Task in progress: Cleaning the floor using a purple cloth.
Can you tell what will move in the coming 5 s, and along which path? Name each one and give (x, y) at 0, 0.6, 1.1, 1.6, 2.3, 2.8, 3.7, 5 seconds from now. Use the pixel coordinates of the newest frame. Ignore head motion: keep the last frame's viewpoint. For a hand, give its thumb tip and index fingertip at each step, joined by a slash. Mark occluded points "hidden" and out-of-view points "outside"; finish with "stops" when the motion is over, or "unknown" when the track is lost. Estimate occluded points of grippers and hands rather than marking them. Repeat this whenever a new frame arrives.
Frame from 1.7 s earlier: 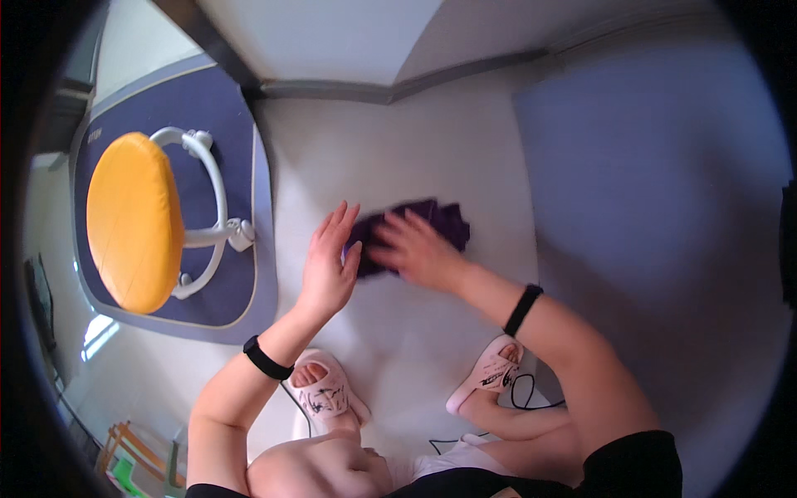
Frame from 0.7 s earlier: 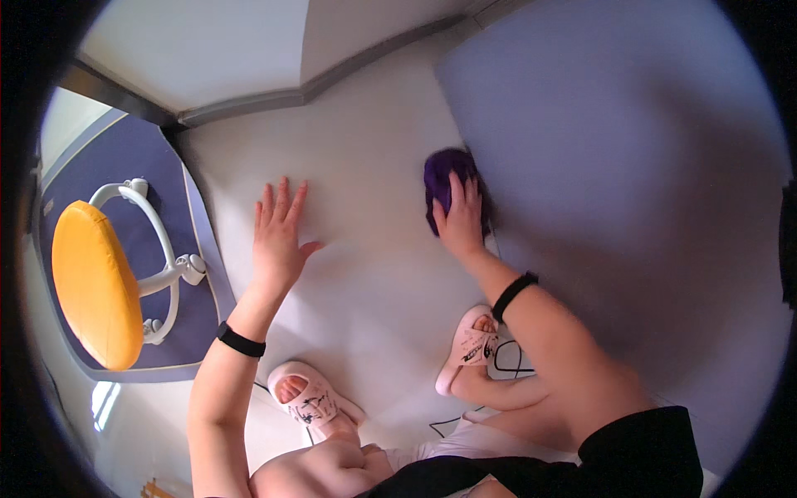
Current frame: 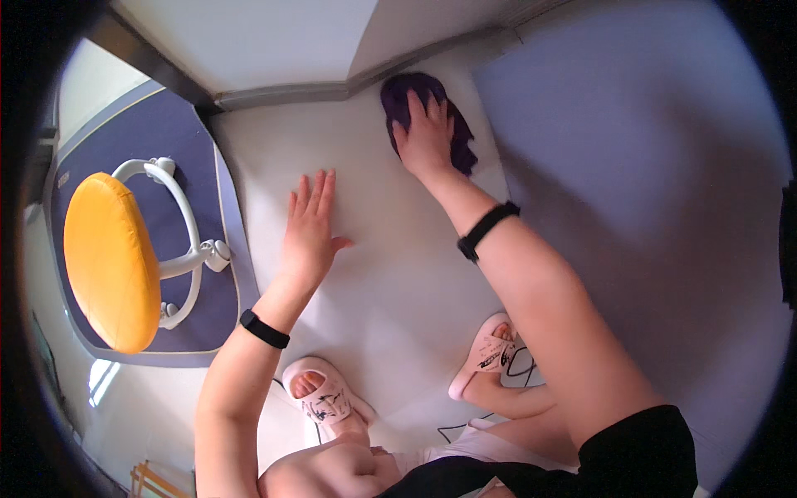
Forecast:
purple cloth: (426, 122) (399, 232) (430, 217) (388, 253) (441, 193) (420, 121) (459, 144) (481, 276)
black cable: (522, 366) (522, 366) (522, 366) (522, 366) (522, 366) (522, 366) (522, 366) (414, 440)
left hand: (343, 243)/(329, 171) (289, 232)/(283, 169) (301, 250)/(306, 206) (293, 240)/(288, 197) (328, 258)/(325, 196) (324, 256)/(315, 193) (340, 249)/(351, 197) (353, 254)/(388, 199)
right hand: (395, 127)/(412, 94) (386, 281)/(361, 257) (421, 242)/(410, 209) (393, 285)/(362, 271) (453, 204)/(440, 174) (399, 146)/(388, 111) (478, 168)/(451, 132) outside

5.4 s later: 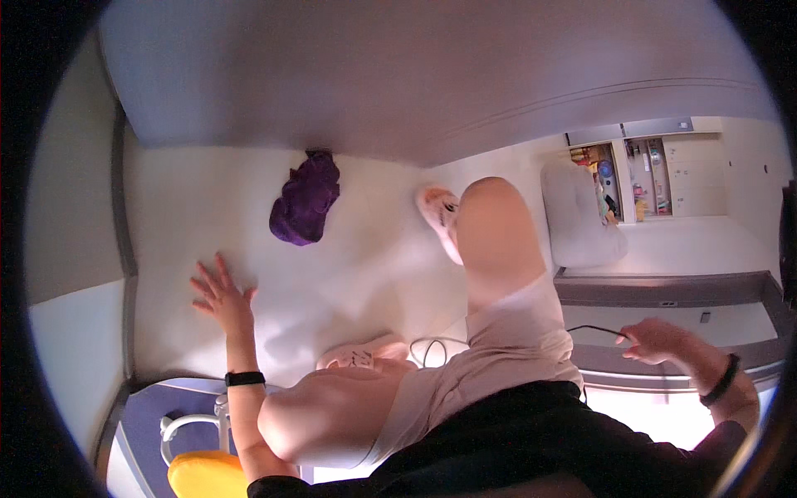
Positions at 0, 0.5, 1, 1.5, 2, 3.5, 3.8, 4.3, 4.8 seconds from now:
purple cloth: (305, 200) (305, 200) (308, 191) (334, 203) (373, 201) (373, 200) (412, 206) (424, 236) (280, 190)
black cable: (595, 329) (445, 206) (457, 212) stops
left hand: (250, 293)/(216, 253) (254, 290)/(217, 251) (296, 247)/(270, 214) (325, 241)/(306, 221) (367, 233)/(348, 215) (367, 223)/(351, 206) (412, 224)/(396, 213) (417, 239)/(408, 235) (402, 319)/(366, 324)
right hand: (623, 357)/(618, 347) (460, 196)/(458, 177) (326, 213)/(296, 207) (348, 214)/(326, 210) (387, 214)/(366, 209) (389, 200)/(367, 202) (428, 202)/(410, 210) (431, 233)/(405, 232) (288, 209)/(266, 172)

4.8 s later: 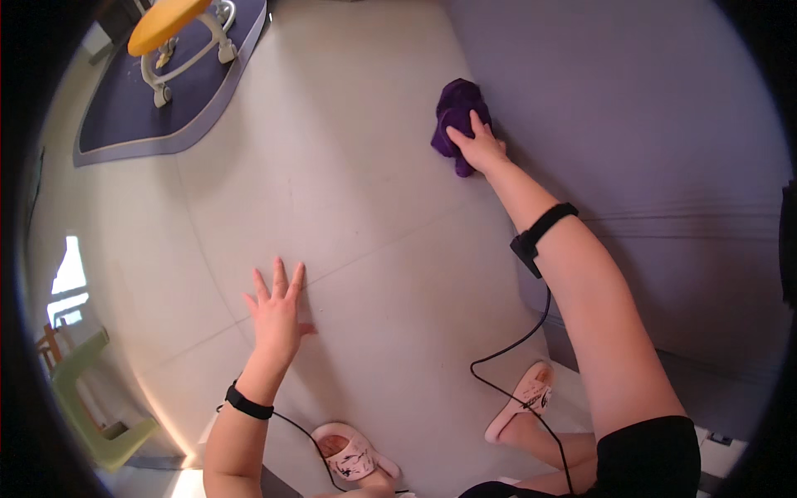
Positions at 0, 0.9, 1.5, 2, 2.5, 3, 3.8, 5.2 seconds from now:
purple cloth: (462, 126) (379, 271) (472, 234) (466, 172) (451, 140) (380, 138) (417, 346) (444, 382)
left hand: (305, 337)/(295, 267) (310, 331)/(300, 264) (427, 319)/(435, 265) (439, 192)/(461, 157) (428, 146)/(452, 113) (330, 141)/(357, 113) (387, 384)/(400, 364) (424, 404)/(421, 406)
right hand: (445, 134)/(475, 112) (416, 314)/(390, 290) (471, 245)/(500, 206) (448, 171)/(476, 148) (434, 133)/(462, 109) (363, 154)/(365, 113) (441, 359)/(411, 362) (460, 386)/(431, 394)

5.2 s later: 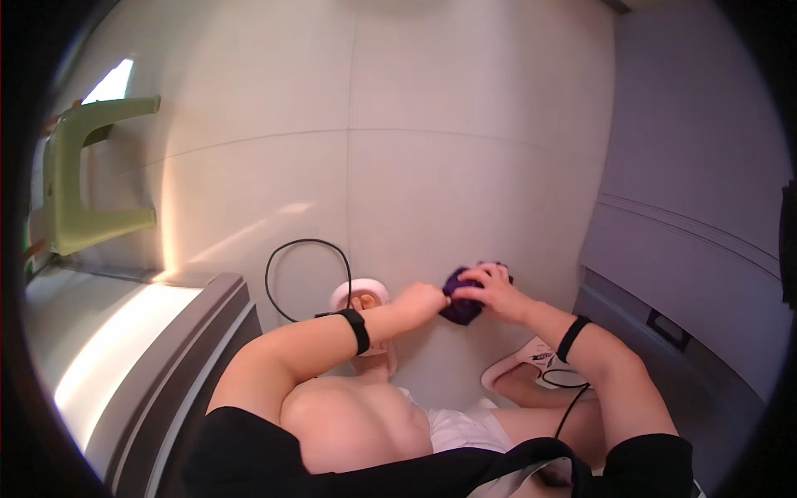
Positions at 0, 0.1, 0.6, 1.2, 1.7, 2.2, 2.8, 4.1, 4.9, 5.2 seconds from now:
purple cloth: (472, 293) (473, 314) (400, 169) (448, 84) (486, 276) (475, 149) (537, 260) (532, 289) (464, 190) (475, 290)
left hand: (442, 305)/(437, 308) (438, 324)/(441, 317) (373, 195)/(356, 163) (422, 116)/(412, 72) (448, 321)/(459, 279) (428, 184)/(441, 140) (505, 261)/(533, 240) (500, 294)/(525, 276) (437, 188)/(435, 181) (444, 302)/(444, 299)
right hand: (483, 303)/(458, 296) (489, 319)/(464, 315) (381, 193)/(360, 156) (426, 100)/(415, 66) (474, 295)/(460, 270) (459, 162)/(449, 128) (523, 269)/(539, 237) (516, 298)/(536, 268) (455, 197)/(460, 164) (464, 306)/(460, 288)

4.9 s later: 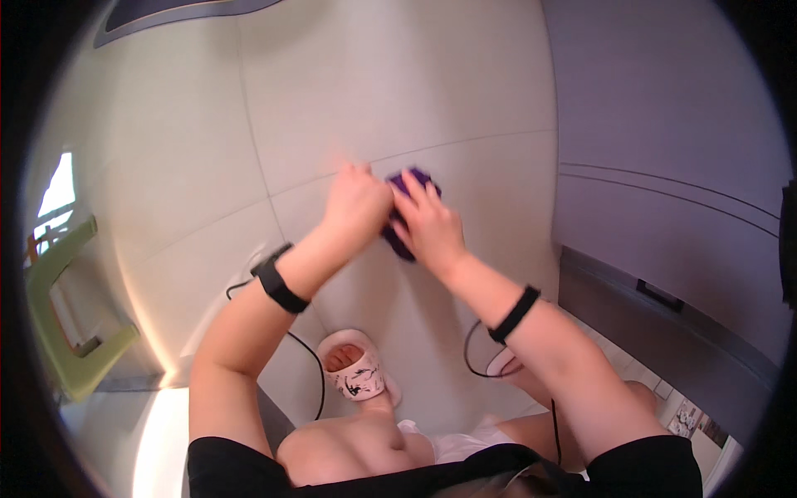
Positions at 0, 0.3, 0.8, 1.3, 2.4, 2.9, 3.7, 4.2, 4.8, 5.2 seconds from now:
purple cloth: (410, 212) (453, 300) (435, 298) (427, 295) (431, 293) (454, 327) (406, 405) (344, 353) (275, 337) (273, 338)
left hand: (382, 218)/(377, 211) (426, 321)/(425, 319) (422, 329)/(402, 318) (405, 316)/(404, 313) (407, 307)/(406, 305) (436, 342)/(430, 340) (384, 420)/(373, 403) (360, 351)/(338, 338) (277, 324)/(251, 319) (280, 335)/(236, 339)
right hand: (403, 222)/(397, 188) (446, 319)/(438, 303) (427, 313)/(415, 294) (419, 308)/(407, 290) (422, 302)/(412, 287) (453, 337)/(440, 327) (424, 397)/(405, 379) (375, 360)/(350, 336) (318, 345)/(277, 327) (311, 337)/(272, 323)

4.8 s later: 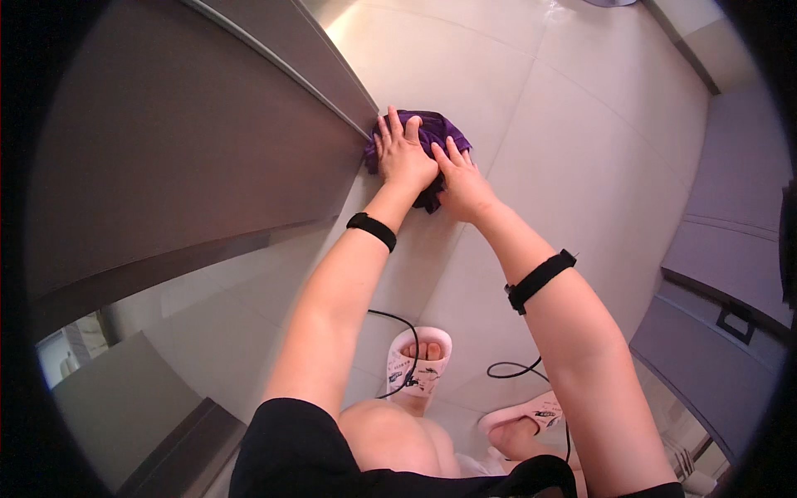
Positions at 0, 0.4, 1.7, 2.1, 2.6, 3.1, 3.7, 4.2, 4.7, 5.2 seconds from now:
purple cloth: (418, 153) (418, 150) (378, 246) (433, 203) (550, 318) (472, 197) (588, 255) (568, 158) (580, 85) (625, 119)
left hand: (431, 148)/(419, 121) (421, 157)/(393, 115) (376, 280)/(356, 239) (435, 227)/(427, 187) (534, 333)/(552, 309) (458, 229)/(456, 187) (568, 271)/(587, 238) (548, 174)/(560, 140) (543, 180)/(545, 117) (538, 186)/(541, 120)
right hand: (443, 196)/(434, 145) (448, 182)/(432, 139) (395, 267)/(394, 244) (457, 224)/(458, 194) (572, 331)/(574, 313) (475, 219)/(478, 182) (579, 271)/(597, 247) (542, 173)/(563, 142) (568, 84)/(582, 66) (617, 111)/(636, 108)

